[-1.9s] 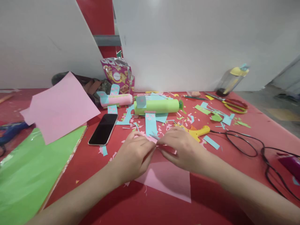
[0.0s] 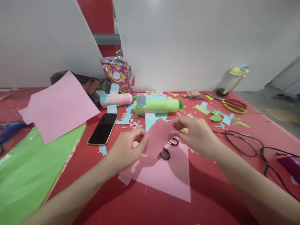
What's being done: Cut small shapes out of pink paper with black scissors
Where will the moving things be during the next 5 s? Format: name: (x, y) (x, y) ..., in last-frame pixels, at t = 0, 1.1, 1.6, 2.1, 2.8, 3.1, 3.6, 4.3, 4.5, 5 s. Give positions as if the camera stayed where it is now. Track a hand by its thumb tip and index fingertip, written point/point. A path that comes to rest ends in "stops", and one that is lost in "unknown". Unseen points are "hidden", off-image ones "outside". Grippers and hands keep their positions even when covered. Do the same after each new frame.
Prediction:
small folded pink paper: (157, 137) (151, 164) (150, 166) (151, 167) (153, 166) (153, 167) (151, 167) (150, 167) (150, 167) (154, 171)
yellow glue gun: (185, 130) (185, 130) (185, 130) (189, 133) (200, 122) (203, 123) stops
left hand: (148, 137)/(148, 143) (141, 151)/(144, 150) (143, 159)/(147, 150) (143, 160)/(147, 148) (144, 159)/(147, 148) (145, 159)/(147, 148) (145, 159)/(148, 149) (146, 159)/(147, 148) (145, 159)/(146, 148) (145, 156)/(148, 161)
right hand: (172, 132)/(172, 131) (162, 143)/(159, 144) (166, 148)/(163, 150) (200, 133)/(189, 130) (211, 124)/(206, 122) (177, 142)/(174, 141) (166, 147)/(164, 152) (162, 151)/(158, 149) (159, 152)/(153, 150) (162, 151)/(159, 138)

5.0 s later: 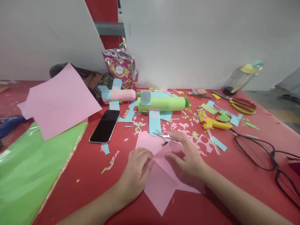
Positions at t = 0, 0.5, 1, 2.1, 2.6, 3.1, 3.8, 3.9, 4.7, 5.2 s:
small folded pink paper: (160, 175) (158, 168) (160, 172) (161, 164) (161, 161) (170, 178) (162, 160) (161, 161) (161, 170) (161, 171)
large notched pink paper sheet: (184, 183) (184, 183) (184, 183) (184, 183) (184, 183) (184, 183) (180, 134) (184, 137) stops
left hand: (151, 158)/(154, 164) (148, 155)/(154, 164) (155, 168)/(160, 173) (145, 158)/(149, 163) (150, 157)/(148, 160) (153, 159)/(154, 170) (137, 153)/(145, 138) (134, 155)/(143, 139) (154, 165)/(155, 153) (155, 165)/(156, 156)
right hand: (169, 153)/(166, 140) (162, 174)/(158, 157) (168, 172)/(162, 175) (180, 157)/(174, 162) (182, 154)/(174, 158) (171, 169)/(164, 156) (177, 150)/(176, 137) (178, 152)/(173, 139) (174, 144)/(169, 142) (173, 144)/(170, 146)

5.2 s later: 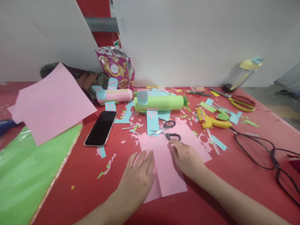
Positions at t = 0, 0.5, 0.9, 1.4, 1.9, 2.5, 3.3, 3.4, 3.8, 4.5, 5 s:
small folded pink paper: (159, 174) (160, 173) (160, 168) (159, 165) (158, 161) (160, 162) (147, 139) (147, 139) (142, 128) (152, 101) (154, 105)
black-handled scissors: (165, 130) (165, 130) (165, 130) (165, 130) (165, 130) (165, 130) (176, 135) (176, 134) (180, 138) (179, 135) (176, 137)
left hand: (153, 168)/(155, 158) (152, 170)/(154, 162) (157, 180)/(156, 155) (153, 174)/(152, 152) (153, 171)/(147, 150) (146, 163)/(148, 152) (135, 145)/(129, 130) (134, 144)/(129, 130) (130, 134)/(125, 122) (143, 111)/(147, 108) (143, 113)/(149, 110)
right hand: (172, 146)/(169, 147) (173, 148)/(170, 146) (173, 148)/(169, 144) (173, 151)/(168, 145) (177, 156)/(168, 147) (178, 157)/(169, 158) (179, 142)/(175, 135) (179, 142)/(176, 138) (185, 143)/(186, 145) (177, 138)/(174, 139) (173, 139)/(172, 141)

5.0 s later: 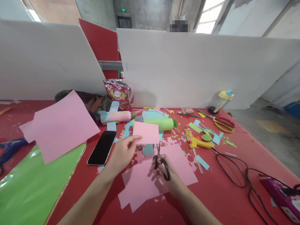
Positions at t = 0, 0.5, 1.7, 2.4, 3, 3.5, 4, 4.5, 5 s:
left hand: (137, 141)/(142, 136) (137, 141)/(143, 138) (142, 143)/(146, 142) (138, 141)/(143, 140) (133, 139)/(138, 138) (150, 142)/(148, 137) (150, 145)/(150, 156) (152, 147)/(152, 156) (150, 147)/(150, 156)
right hand: (158, 163)/(159, 162) (161, 163)/(160, 161) (163, 159)/(161, 159) (161, 160)/(162, 161) (159, 162)/(161, 163) (162, 160)/(163, 161) (157, 166)/(159, 165) (161, 164)/(161, 163) (158, 165)/(160, 165)

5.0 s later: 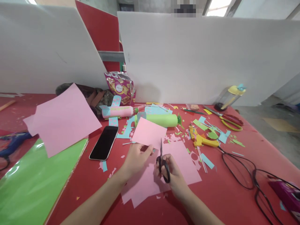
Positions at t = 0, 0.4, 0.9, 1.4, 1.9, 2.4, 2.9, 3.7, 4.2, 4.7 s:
small folded pink paper: (150, 133) (150, 133) (149, 137) (151, 134) (151, 134) (153, 136) (154, 136) (155, 137) (157, 138) (157, 140)
black-handled scissors: (162, 162) (161, 162) (162, 163) (161, 163) (160, 165) (161, 165) (161, 164) (159, 167) stops
left hand: (153, 145)/(153, 154) (152, 144)/(151, 152) (155, 148)/(156, 157) (153, 146)/(153, 154) (154, 145)/(153, 154) (154, 149)/(153, 157) (154, 149)/(152, 157) (150, 145)/(145, 153) (152, 148)/(147, 157) (152, 149)/(145, 158)
right hand: (162, 164)/(163, 164) (160, 165)/(162, 165) (162, 164)/(163, 163) (160, 165)/(164, 165) (159, 168)/(162, 166) (162, 168)/(162, 165) (161, 168)/(163, 165) (158, 170)/(162, 168) stops

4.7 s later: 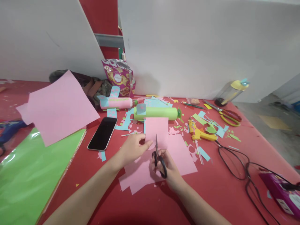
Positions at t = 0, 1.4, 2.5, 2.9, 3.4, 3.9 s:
small folded pink paper: (157, 132) (160, 135) (160, 139) (159, 143) (159, 141) (159, 143)
right hand: (157, 161)/(159, 157) (157, 161)/(161, 160) (156, 163)/(162, 162) (154, 162)/(164, 165) (158, 161)/(157, 163) (160, 161)/(154, 162)

